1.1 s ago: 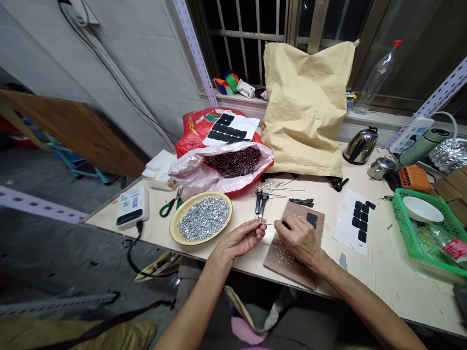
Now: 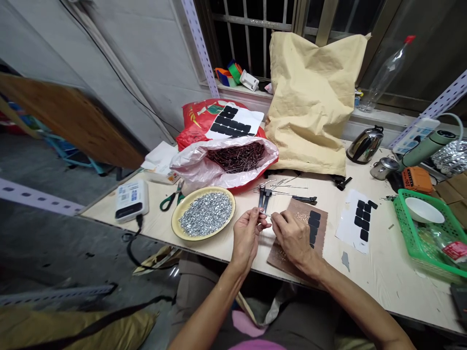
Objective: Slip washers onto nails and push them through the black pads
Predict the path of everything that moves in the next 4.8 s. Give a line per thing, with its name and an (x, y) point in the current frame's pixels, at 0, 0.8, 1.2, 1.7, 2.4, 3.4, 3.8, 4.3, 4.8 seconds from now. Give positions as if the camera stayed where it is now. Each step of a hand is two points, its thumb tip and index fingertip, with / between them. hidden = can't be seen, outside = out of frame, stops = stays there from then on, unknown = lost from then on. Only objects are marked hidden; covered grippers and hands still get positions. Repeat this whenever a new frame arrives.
black-handled metal pin: (273, 218) (324, 213) (306, 212) (248, 208) (232, 203) (267, 215) (286, 218) stops
left hand: (260, 207)/(262, 212) (254, 217)/(258, 216) (208, 213)/(210, 218) (207, 202)/(206, 204) (208, 196)/(212, 198) (256, 207)/(251, 211) (268, 208)/(262, 212) (275, 212)/(270, 214) (274, 215)/(270, 214)
right hand: (274, 217)/(273, 220) (319, 210)/(315, 208) (299, 209)/(294, 207) (246, 210)/(240, 209) (228, 207)/(224, 205) (267, 220)/(262, 211) (289, 218)/(276, 214) (289, 218)/(279, 215) (286, 215)/(285, 217)

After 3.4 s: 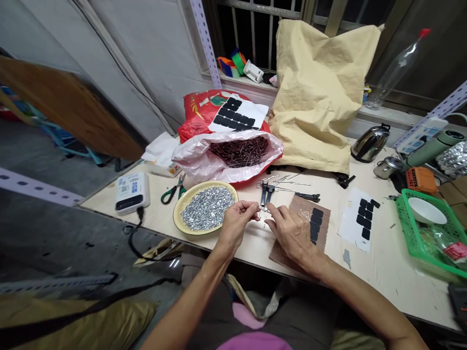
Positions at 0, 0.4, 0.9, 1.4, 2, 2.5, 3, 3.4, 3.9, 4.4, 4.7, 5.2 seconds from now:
black-handled metal pin: (271, 212) (290, 216) (292, 215) (290, 215) (288, 217) (289, 222) (290, 222) (289, 221) (286, 222) (292, 217) (286, 220) (283, 222)
left hand: (262, 203)/(256, 207) (274, 205)/(267, 208) (280, 209)/(275, 211) (280, 212)/(274, 211) (279, 216)/(280, 212) (278, 218)/(276, 218) (276, 212)/(275, 215) (280, 214)/(276, 215) (281, 214)/(277, 217) stops
right hand: (271, 216)/(266, 208) (294, 216)/(280, 211) (294, 215)/(284, 212) (291, 213)/(290, 215) (285, 215)/(283, 214) (279, 219)/(277, 225) (284, 219)/(281, 221) (282, 218)/(279, 220) (281, 223)/(279, 218) (293, 216)/(285, 216) (285, 219)/(284, 221) (281, 220)/(282, 221)

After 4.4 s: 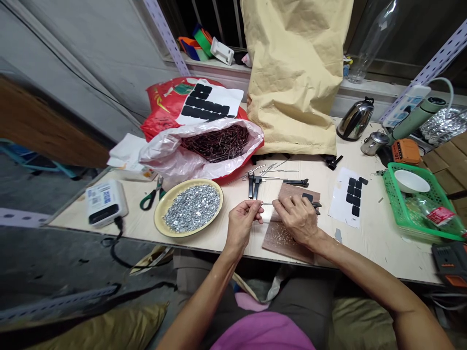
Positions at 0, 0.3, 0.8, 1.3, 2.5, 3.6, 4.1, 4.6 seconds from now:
black-handled metal pin: (279, 204) (274, 207) (271, 210) (272, 208) (301, 221) (313, 248) (321, 205) (323, 299)
left hand: (263, 200)/(261, 205) (263, 201)/(261, 206) (264, 203)/(262, 208) (263, 203)/(262, 207) (294, 210)/(292, 214) (286, 217)/(288, 204) stops
right hand: (279, 203)/(273, 204) (273, 207)/(272, 209) (269, 208)/(271, 209) (265, 208)/(268, 207) (301, 221)/(298, 221) (314, 230)/(311, 237) (320, 206)/(317, 211) (299, 283)/(304, 293)

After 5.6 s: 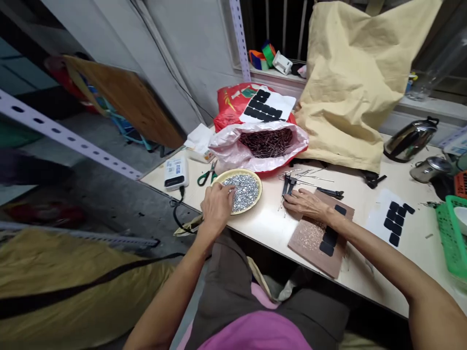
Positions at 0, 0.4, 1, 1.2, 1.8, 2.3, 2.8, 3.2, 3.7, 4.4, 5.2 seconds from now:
black-handled metal pin: (290, 188) (283, 190) (271, 193) (277, 195) (290, 201) (294, 207) (297, 202) (300, 207) (300, 210) (299, 214) (302, 210)
left hand: (233, 191)/(236, 190) (242, 192)/(244, 194) (254, 187)/(251, 189) (263, 188)/(260, 189) (278, 190)/(273, 195) (287, 197)/(284, 201) (283, 189)/(279, 194) (287, 197)/(284, 198) (291, 200)/(286, 204) stops
right hand: (291, 203)/(286, 206) (284, 191)/(278, 195) (268, 197)/(258, 190) (275, 199)/(264, 191) (288, 204)/(278, 196) (292, 206)/(288, 208) (296, 202)/(292, 202) (299, 203)/(297, 206) (300, 209)/(298, 214) (301, 210)/(298, 212) (298, 210)/(297, 208)

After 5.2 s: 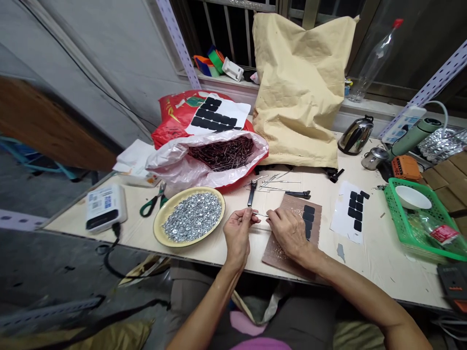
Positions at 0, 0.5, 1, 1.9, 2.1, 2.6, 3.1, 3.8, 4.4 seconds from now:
black-handled metal pin: (271, 217) (272, 212) (271, 218) (307, 229) (304, 229) (306, 227) (303, 228) (321, 216) (312, 275)
left hand: (254, 208)/(254, 213) (252, 205)/(251, 210) (251, 205)/(250, 210) (297, 221)/(292, 220) (300, 224)/(295, 223) (297, 217)/(289, 219) (296, 218)/(289, 218) (290, 226)/(292, 216) (289, 227)/(291, 215)
right hand: (267, 217)/(266, 216) (271, 213)/(264, 209) (263, 220)/(261, 214) (308, 227)/(303, 226) (302, 228)/(299, 231) (305, 226)/(299, 226) (298, 225)/(299, 224) (321, 217)/(316, 215) (307, 263)/(303, 267)

